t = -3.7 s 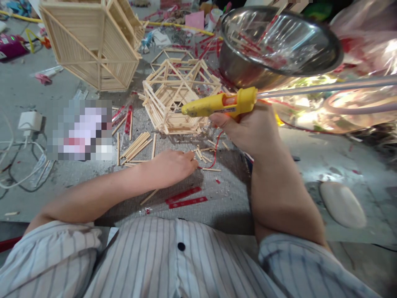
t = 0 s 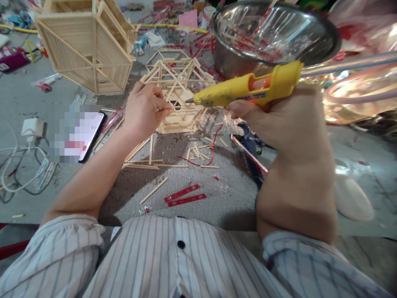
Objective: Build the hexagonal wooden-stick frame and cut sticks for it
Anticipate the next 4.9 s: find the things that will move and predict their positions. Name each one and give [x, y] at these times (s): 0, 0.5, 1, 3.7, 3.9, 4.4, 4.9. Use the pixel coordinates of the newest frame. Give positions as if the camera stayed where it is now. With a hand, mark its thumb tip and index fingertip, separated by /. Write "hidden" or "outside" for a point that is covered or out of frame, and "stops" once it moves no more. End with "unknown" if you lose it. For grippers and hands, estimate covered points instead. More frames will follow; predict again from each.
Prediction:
yellow hot glue gun: [254, 89] [254, 89] [258, 87] hidden [352, 47] [340, 49] [329, 51]
left hand: [170, 108]/[168, 107] [165, 101]/[165, 104] [163, 106]/[167, 104] [194, 161]/[180, 161] [187, 146]/[183, 145] [193, 145]/[192, 150] [193, 149]/[193, 150]

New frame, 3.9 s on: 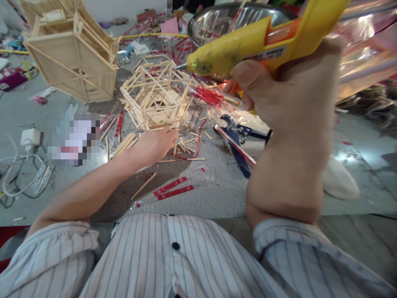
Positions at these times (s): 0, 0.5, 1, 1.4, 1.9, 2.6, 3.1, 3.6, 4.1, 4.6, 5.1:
yellow hot glue gun: [270, 43] [265, 45] [259, 48] [218, 85] [209, 89] [207, 89] [208, 88] [208, 87] [212, 87] stops
left hand: [173, 143]/[171, 143] [181, 143]/[182, 147] [180, 146]/[181, 147] [176, 152]/[179, 155] [174, 153]/[175, 158] [176, 154]/[175, 158] [173, 154]/[174, 159] stops
right hand: [227, 69]/[227, 69] [224, 72]/[230, 76] [223, 75]/[225, 77] [202, 101]/[208, 100] [194, 100]/[204, 105] [191, 101]/[202, 102] [194, 97]/[209, 109] [194, 97]/[226, 107] [200, 102]/[225, 105] [202, 102]/[231, 105] [200, 96]/[227, 109]

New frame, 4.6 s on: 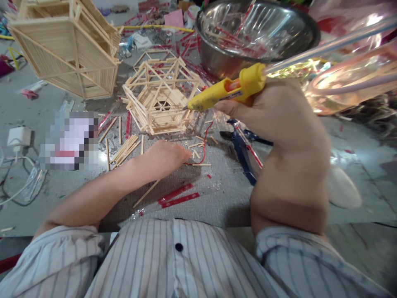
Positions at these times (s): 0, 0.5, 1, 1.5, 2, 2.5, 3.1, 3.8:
yellow hot glue gun: [230, 89] [231, 90] [235, 85] [222, 92] [232, 86] [267, 63] [270, 60] [269, 60]
left hand: [176, 157]/[176, 162] [175, 157]/[177, 162] [177, 157]/[177, 162] [179, 157]/[178, 163] [176, 156]/[176, 161] [168, 112]/[170, 117] [176, 104]/[174, 108] [178, 106]/[176, 108]
right hand: [215, 105]/[248, 110] [216, 99]/[241, 113] [215, 98]/[227, 105] [212, 105]/[225, 116] [219, 99]/[226, 107] [245, 77]/[237, 84] [245, 75]/[235, 73] [244, 74]/[237, 81]

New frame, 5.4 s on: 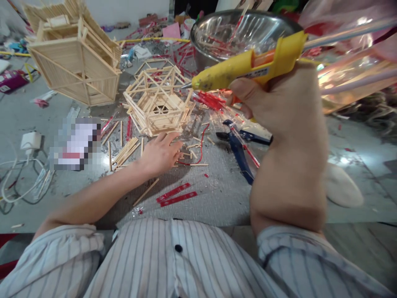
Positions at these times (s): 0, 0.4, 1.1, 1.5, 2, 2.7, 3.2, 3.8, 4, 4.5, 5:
yellow hot glue gun: hidden [257, 65] [236, 79] [214, 95] [214, 99] [196, 107] [196, 108] [194, 108] stops
open hexagonal wooden-stick frame: [158, 100] [159, 100] [153, 105] stops
left hand: [179, 153]/[180, 147] [176, 146]/[173, 141] [144, 138]/[136, 141] [154, 142]/[143, 135] [159, 145]/[156, 138] [151, 145]/[149, 140] [152, 145]/[149, 138] stops

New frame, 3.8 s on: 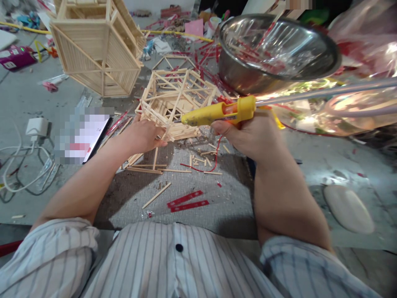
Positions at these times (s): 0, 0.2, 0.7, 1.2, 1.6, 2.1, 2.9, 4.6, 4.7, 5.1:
yellow hot glue gun: [223, 113] [223, 113] [222, 113] [221, 113] [221, 113] [223, 112] [227, 111] [313, 81] [340, 73] [365, 64]
open hexagonal wooden-stick frame: [177, 105] [177, 105] [177, 106] [177, 105] [177, 105] [177, 105] [177, 104] [187, 103] stops
right hand: [209, 124]/[214, 131] [211, 124]/[217, 131] [207, 123]/[214, 132] [209, 124]/[220, 135] [208, 125]/[221, 133] [208, 124]/[208, 125] [212, 122]/[210, 120] [282, 95]/[262, 106] [306, 87]/[277, 103] [340, 78]/[291, 99]

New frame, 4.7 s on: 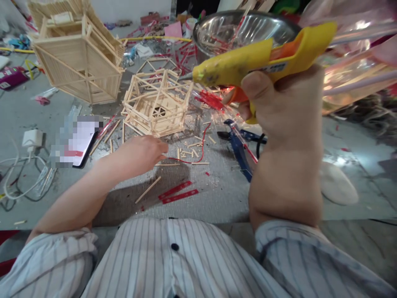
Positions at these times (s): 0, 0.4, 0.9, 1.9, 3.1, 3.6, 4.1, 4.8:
yellow hot glue gun: [268, 61] [281, 53] [280, 52] [300, 44] [279, 49] [271, 55] [270, 55] [266, 57]
right hand: [242, 76]/[234, 93] [259, 66]/[243, 87] [256, 65]/[245, 86] [270, 56]/[256, 85] [261, 64]/[244, 86] [251, 68]/[240, 85] [255, 67]/[240, 88] [247, 70]/[239, 86]

